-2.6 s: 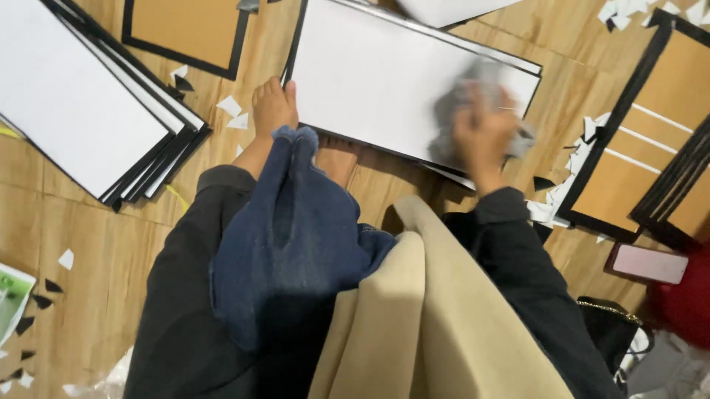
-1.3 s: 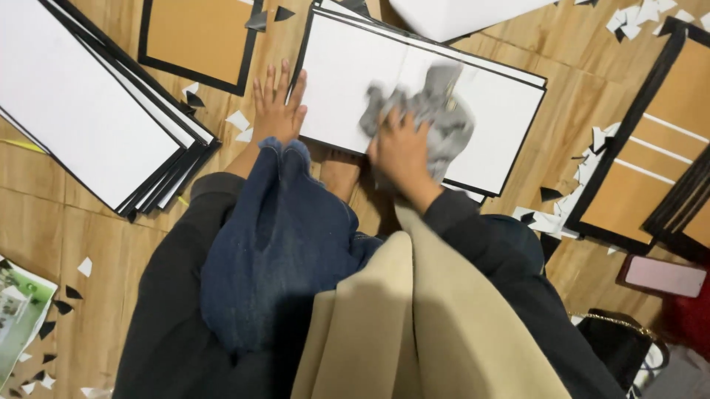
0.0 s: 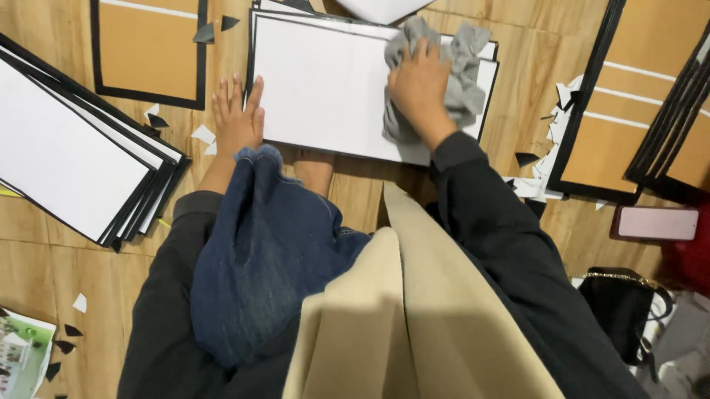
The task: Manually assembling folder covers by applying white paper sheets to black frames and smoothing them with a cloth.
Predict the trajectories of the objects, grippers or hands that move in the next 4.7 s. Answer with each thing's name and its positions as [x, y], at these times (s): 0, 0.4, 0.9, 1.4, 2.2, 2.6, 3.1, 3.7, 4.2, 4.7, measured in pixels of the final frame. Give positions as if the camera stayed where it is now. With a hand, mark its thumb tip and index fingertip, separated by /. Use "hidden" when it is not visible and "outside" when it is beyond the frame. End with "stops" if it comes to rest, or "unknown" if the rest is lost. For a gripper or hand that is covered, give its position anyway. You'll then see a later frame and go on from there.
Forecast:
grey cloth: [438, 78] [414, 191] [566, 73] [555, 84] stops
brown cover board with black border: [616, 98] [616, 98] [616, 98] [629, 106] [526, 64] [376, 86] [383, 97] [385, 105] [365, 95] [424, 137]
white paper sheet: [383, 9] [383, 9] [383, 9] [383, 9] [383, 9] [383, 9] [383, 9] outside [570, 76] [367, 82]
left hand: [260, 107]/[258, 79] [262, 110]/[260, 81] [264, 110]/[263, 82] [263, 109]/[260, 80] [199, 49]/[235, 49] [265, 84]/[262, 84] [275, 43]/[265, 24] outside [505, 96]/[547, 86] [244, 47]/[241, 18]
right hand: [396, 73]/[406, 48] [401, 169]/[410, 165] [598, 87]/[615, 81] [565, 170]/[598, 148] [498, 140]/[503, 113] [456, 122]/[475, 97] [472, 114]/[485, 96] [478, 123]/[490, 101] [468, 118]/[470, 104] [499, 80]/[501, 65]

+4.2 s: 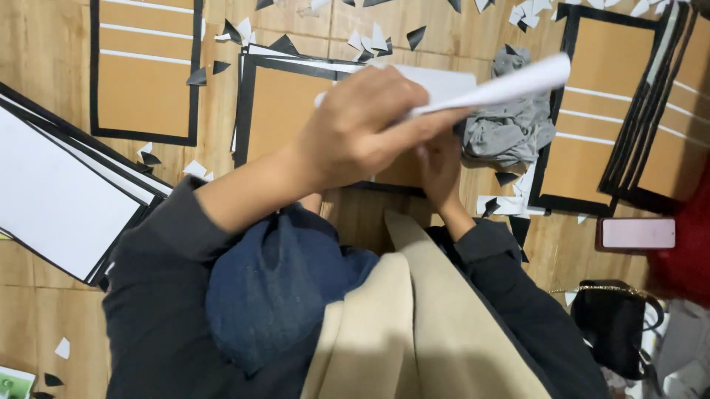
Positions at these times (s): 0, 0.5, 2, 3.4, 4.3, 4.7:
brown cover board with black border: [338, 124] [397, 160] [397, 160] hidden hidden hidden
white paper sheet: [466, 89] [336, 110] [357, 128] [349, 122] [351, 123] [351, 115]
left hand: [434, 112]/[463, 101] [220, 83]/[216, 58] [247, 105]/[248, 66] [245, 94]/[250, 58] [247, 101]/[247, 64] [314, 84]/[316, 48]
right hand: [430, 140]/[432, 127] [459, 106]/[460, 93] [467, 121]/[460, 119] [460, 111]/[461, 98] [456, 111]/[457, 97] [367, 89]/[380, 66]

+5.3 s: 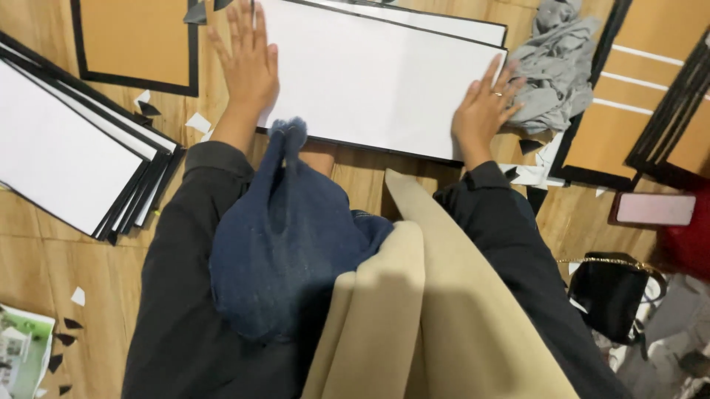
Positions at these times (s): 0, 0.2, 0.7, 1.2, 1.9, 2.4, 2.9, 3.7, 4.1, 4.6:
grey cloth: [552, 69] [551, 66] [512, 70] [452, 67] [404, 95] [382, 63] [386, 163] [407, 170] [364, 82] [354, 153]
left hand: [275, 42]/[259, 3] [305, 77]/[295, 31] [298, 83]/[273, 45] [263, 77]/[253, 40] [258, 79]/[238, 45] [255, 77]/[236, 45] [255, 79]/[238, 49] [251, 76]/[233, 47] stops
right hand: [482, 82]/[504, 56] [512, 95]/[552, 85] [481, 94]/[523, 39] [399, 64]/[413, 21] [376, 86]/[408, 34] [352, 47]/[359, 16] [362, 156]/[363, 130] [376, 160]/[378, 135] [328, 53]/[341, 21] [327, 134]/[330, 121]

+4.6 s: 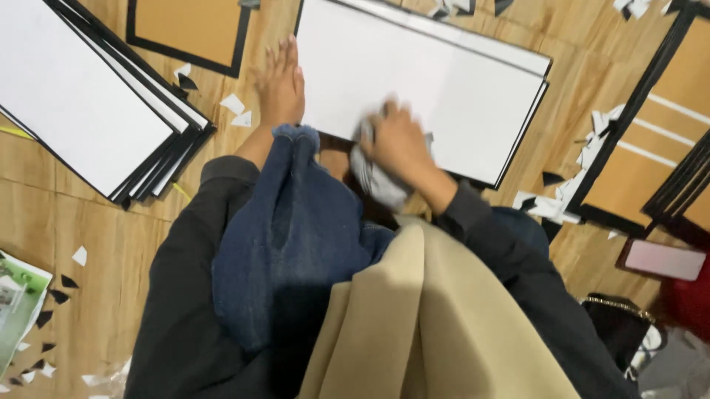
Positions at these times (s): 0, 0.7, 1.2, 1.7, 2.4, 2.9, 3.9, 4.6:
grey cloth: [386, 161] [518, 124] [544, 142] [564, 169] stops
brown cover board with black border: [657, 131] [657, 131] [657, 131] [657, 131] [668, 145] outside [435, 95] [441, 84]
left hand: [299, 70]/[292, 38] [353, 51]/[338, 10] [362, 94]/[368, 58] [353, 95]/[355, 58] [348, 101]/[352, 67] [338, 102]/[346, 67] [326, 44]/[311, 26] outside
right hand: [365, 138]/[370, 126] [497, 110]/[524, 89] [533, 129]/[559, 107] [625, 152]/[655, 134] [594, 197]/[625, 175] outside [511, 129]/[539, 107] [512, 130]/[539, 106]

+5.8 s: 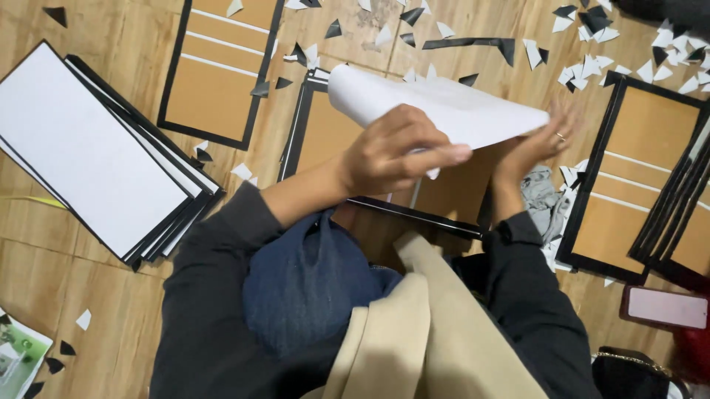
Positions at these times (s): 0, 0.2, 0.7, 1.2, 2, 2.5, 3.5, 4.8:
white paper sheet: [444, 109] [446, 115] [436, 141] [400, 165] [393, 151] [393, 149] [399, 150] [404, 150]
left hand: [438, 152]/[462, 155] [387, 137]/[401, 135] [313, 61]/[274, 32] [313, 116]/[311, 104] [291, 112]/[308, 85] [293, 115]/[306, 86] [303, 111]/[309, 85] [294, 115]/[308, 83]
right hand: [544, 124]/[564, 99] [557, 129]/[591, 121] [575, 158]/[580, 160] [494, 184]/[505, 170] [505, 166]/[498, 153] [503, 163]/[498, 143] [505, 160]/[503, 144] [501, 153]/[504, 142]

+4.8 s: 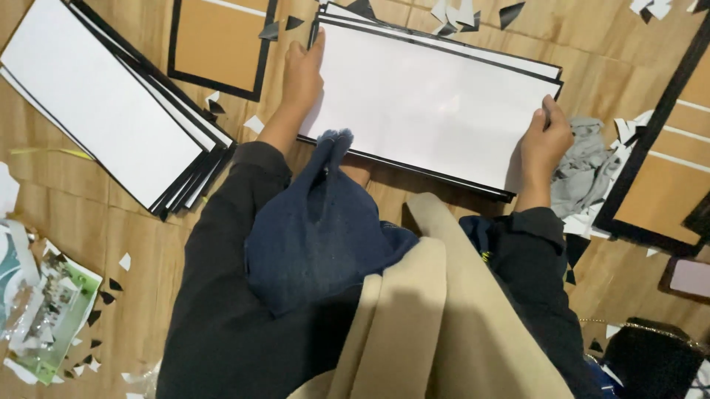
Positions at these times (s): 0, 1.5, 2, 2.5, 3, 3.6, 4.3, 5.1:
grey cloth: [582, 166] [582, 166] [595, 157] [474, 124] [475, 118] [475, 119] [358, 102] [451, 117]
white paper sheet: [427, 107] [428, 109] [419, 113] [419, 113] [431, 112] [417, 106] [418, 110] [410, 110]
left hand: [305, 68]/[320, 28] [347, 82]/[343, 48] [301, 110]/[299, 97] [314, 93]/[307, 84] [380, 84]/[376, 84] [301, 75]/[299, 83] [305, 78]/[301, 82] [369, 99]/[376, 63]
right hand: [543, 111]/[548, 97] [536, 124]/[560, 102] [621, 141]/[638, 131] [479, 109]/[510, 89] [455, 114]/[470, 83] [464, 116]/[471, 89] [335, 118]/[335, 82] [447, 114]/[459, 86]

